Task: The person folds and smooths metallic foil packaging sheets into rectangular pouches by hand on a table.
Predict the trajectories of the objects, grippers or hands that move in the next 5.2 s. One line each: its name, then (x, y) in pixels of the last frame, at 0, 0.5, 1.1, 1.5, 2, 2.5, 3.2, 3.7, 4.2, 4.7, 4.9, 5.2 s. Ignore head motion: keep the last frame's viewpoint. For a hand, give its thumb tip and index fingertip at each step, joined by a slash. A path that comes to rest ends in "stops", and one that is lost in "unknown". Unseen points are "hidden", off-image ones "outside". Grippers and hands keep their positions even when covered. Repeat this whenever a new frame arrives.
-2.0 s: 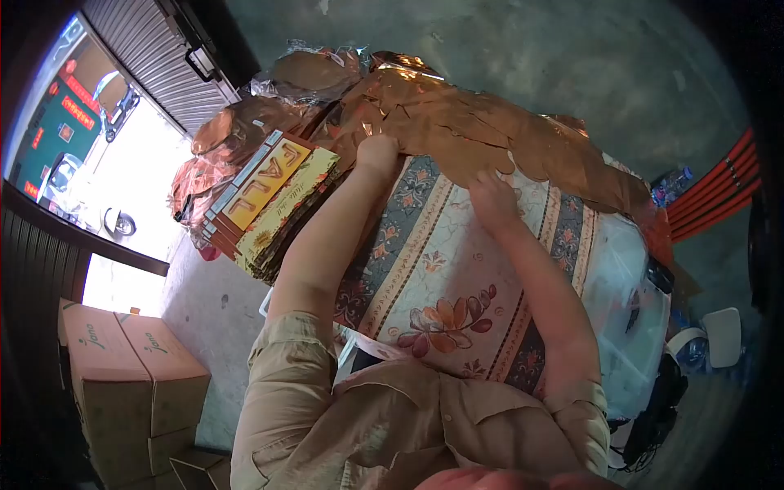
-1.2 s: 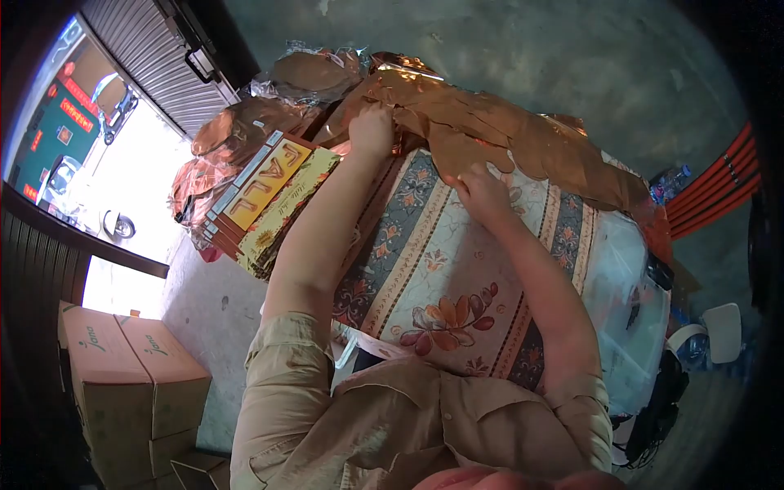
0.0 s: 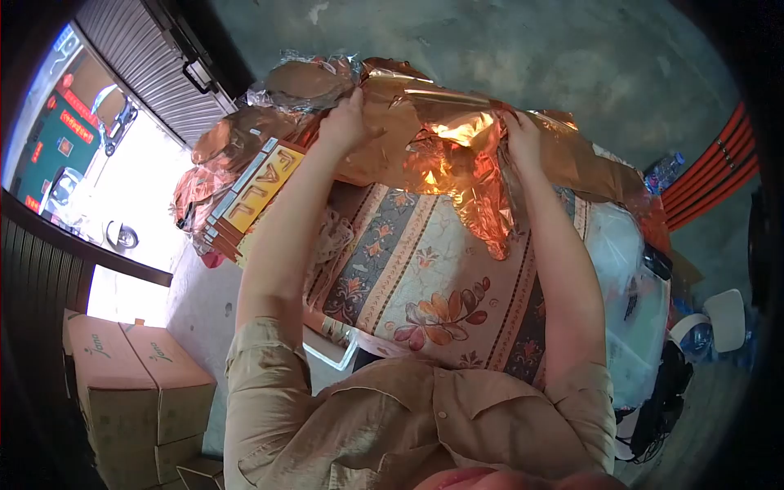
copper foil letter A balloon: (472, 122) (571, 119) (517, 206) (502, 222) (513, 223) (479, 268) (483, 277) (477, 285) stops
copper foil letter A balloon: (386, 141) (400, 135) (358, 96) (368, 122) stops
copper foil letter L balloon: hidden hidden hidden hidden hidden (502, 133) (502, 133) (487, 130) (478, 127) (461, 132) stops
left hand: (385, 132)/(363, 82) (378, 141)/(369, 135) (316, 82)/(311, 77) (438, 198)/(420, 182) (474, 253)/(474, 200) (401, 305)/(418, 292) (471, 257)/(477, 234) stops
right hand: (508, 107)/(499, 107) (635, 120)/(628, 113) (567, 240)/(563, 211) (513, 262)/(513, 245) (514, 246)/(518, 246) (494, 319)/(496, 304) (518, 200)/(520, 189) (486, 134)/(490, 133) (485, 133)/(498, 140) (454, 137)/(453, 121) (452, 128)/(458, 130) (454, 125)/(471, 129)

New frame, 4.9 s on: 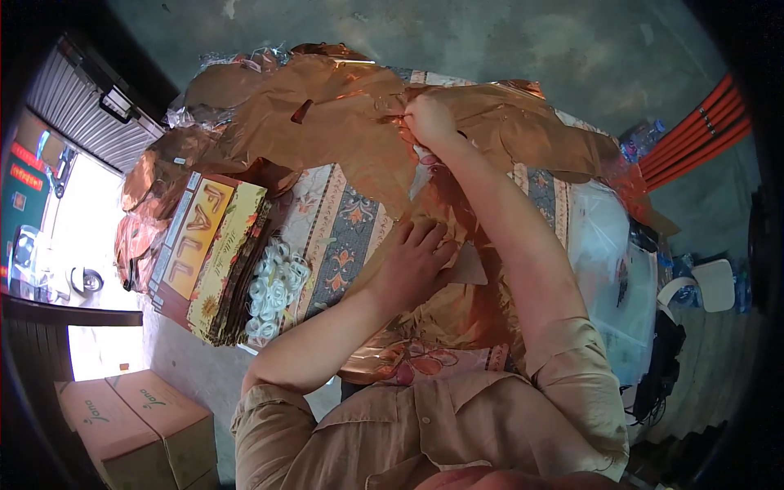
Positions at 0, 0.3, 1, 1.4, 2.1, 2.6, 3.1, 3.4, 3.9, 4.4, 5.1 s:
copper foil letter L balloon: (410, 116) (415, 116) (480, 97) (527, 74) (639, 46) (474, 249) (490, 307) (481, 292) (463, 286) (454, 285) (460, 282)
right hand: (405, 115)/(412, 116) (408, 111)/(428, 114) (457, 36)/(457, 47) outside unknown

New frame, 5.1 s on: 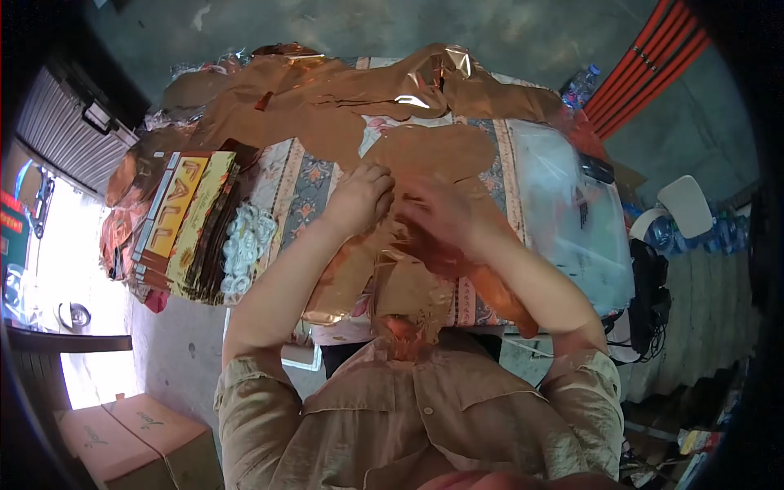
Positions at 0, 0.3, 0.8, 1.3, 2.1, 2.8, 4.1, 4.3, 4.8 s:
right hand: (404, 211)/(403, 187) (447, 122)/(455, 112) (460, 104)/(467, 106) (471, 98)/(476, 98) (476, 99)/(478, 97) (495, 352)/(510, 323) (448, 107)/(458, 103) (460, 98)/(467, 101) (463, 94)/(464, 86)

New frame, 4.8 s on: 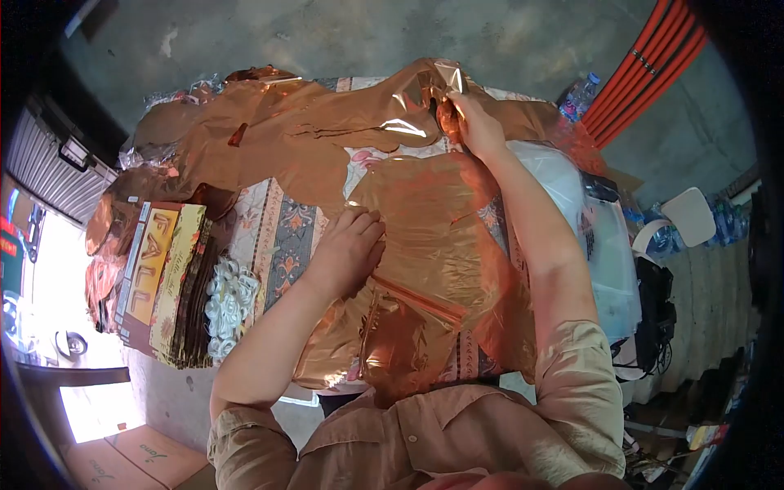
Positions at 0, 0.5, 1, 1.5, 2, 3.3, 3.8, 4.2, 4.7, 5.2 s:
copper foil letter L balloon: (472, 119) (476, 116) (473, 121) (472, 122) (472, 119) (613, 97) (521, 24) (444, 248) (429, 275) (417, 282)
right hand: (456, 115)/(457, 107) (444, 125)/(451, 126) (455, 105)/(467, 116) (456, 112)/(469, 116) (452, 131)/(463, 121) (667, 58)/(658, 48) (630, 55)/(605, 30) (480, 344)/(457, 329) (455, 380)/(432, 369) (443, 392)/(421, 379)

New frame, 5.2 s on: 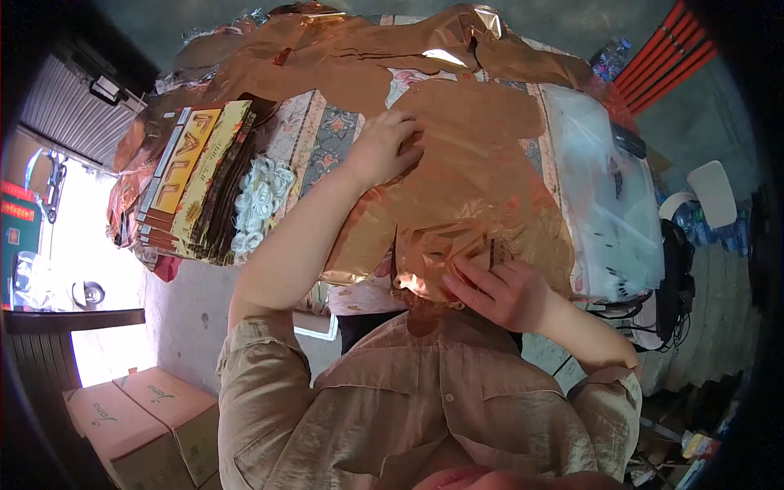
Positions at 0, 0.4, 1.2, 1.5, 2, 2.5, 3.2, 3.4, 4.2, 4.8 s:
left hand: (418, 148)/(419, 128) (417, 150)/(418, 130) (377, 144)/(373, 126) (383, 185)/(381, 162) (379, 187)/(381, 159) (379, 188)/(377, 161) (377, 187)/(378, 160) (376, 186)/(376, 158) (375, 188)/(378, 159) (371, 161)/(372, 142)
right hand: (475, 299)/(455, 276) (433, 290)/(419, 251) (420, 302)/(397, 265) (420, 297)/(399, 262) (420, 296)/(398, 261) (419, 297)/(400, 259) (511, 220)/(508, 198) (503, 223)/(500, 197) (481, 236)/(482, 194) (481, 233)/(484, 194)

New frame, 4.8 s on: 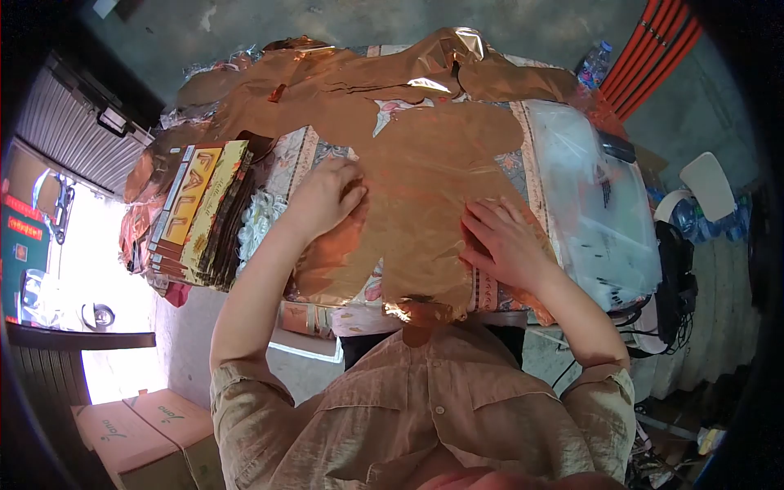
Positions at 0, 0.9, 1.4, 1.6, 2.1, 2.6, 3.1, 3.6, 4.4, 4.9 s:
left hand: (359, 193)/(359, 175) (382, 156)/(386, 144) (380, 157)/(387, 142) (382, 157)/(387, 144) (380, 157)/(386, 143) (379, 156)/(387, 142) (409, 150)/(411, 139) (460, 158)/(459, 146) stops
right hand: (467, 255)/(467, 217) (467, 254)/(467, 216) (461, 264)/(460, 219) (462, 263)/(460, 219) (461, 262)/(459, 219) (455, 267)/(454, 222) (454, 269)/(454, 224) (453, 269)/(453, 225) (525, 232)/(536, 222) (531, 233)/(537, 230)

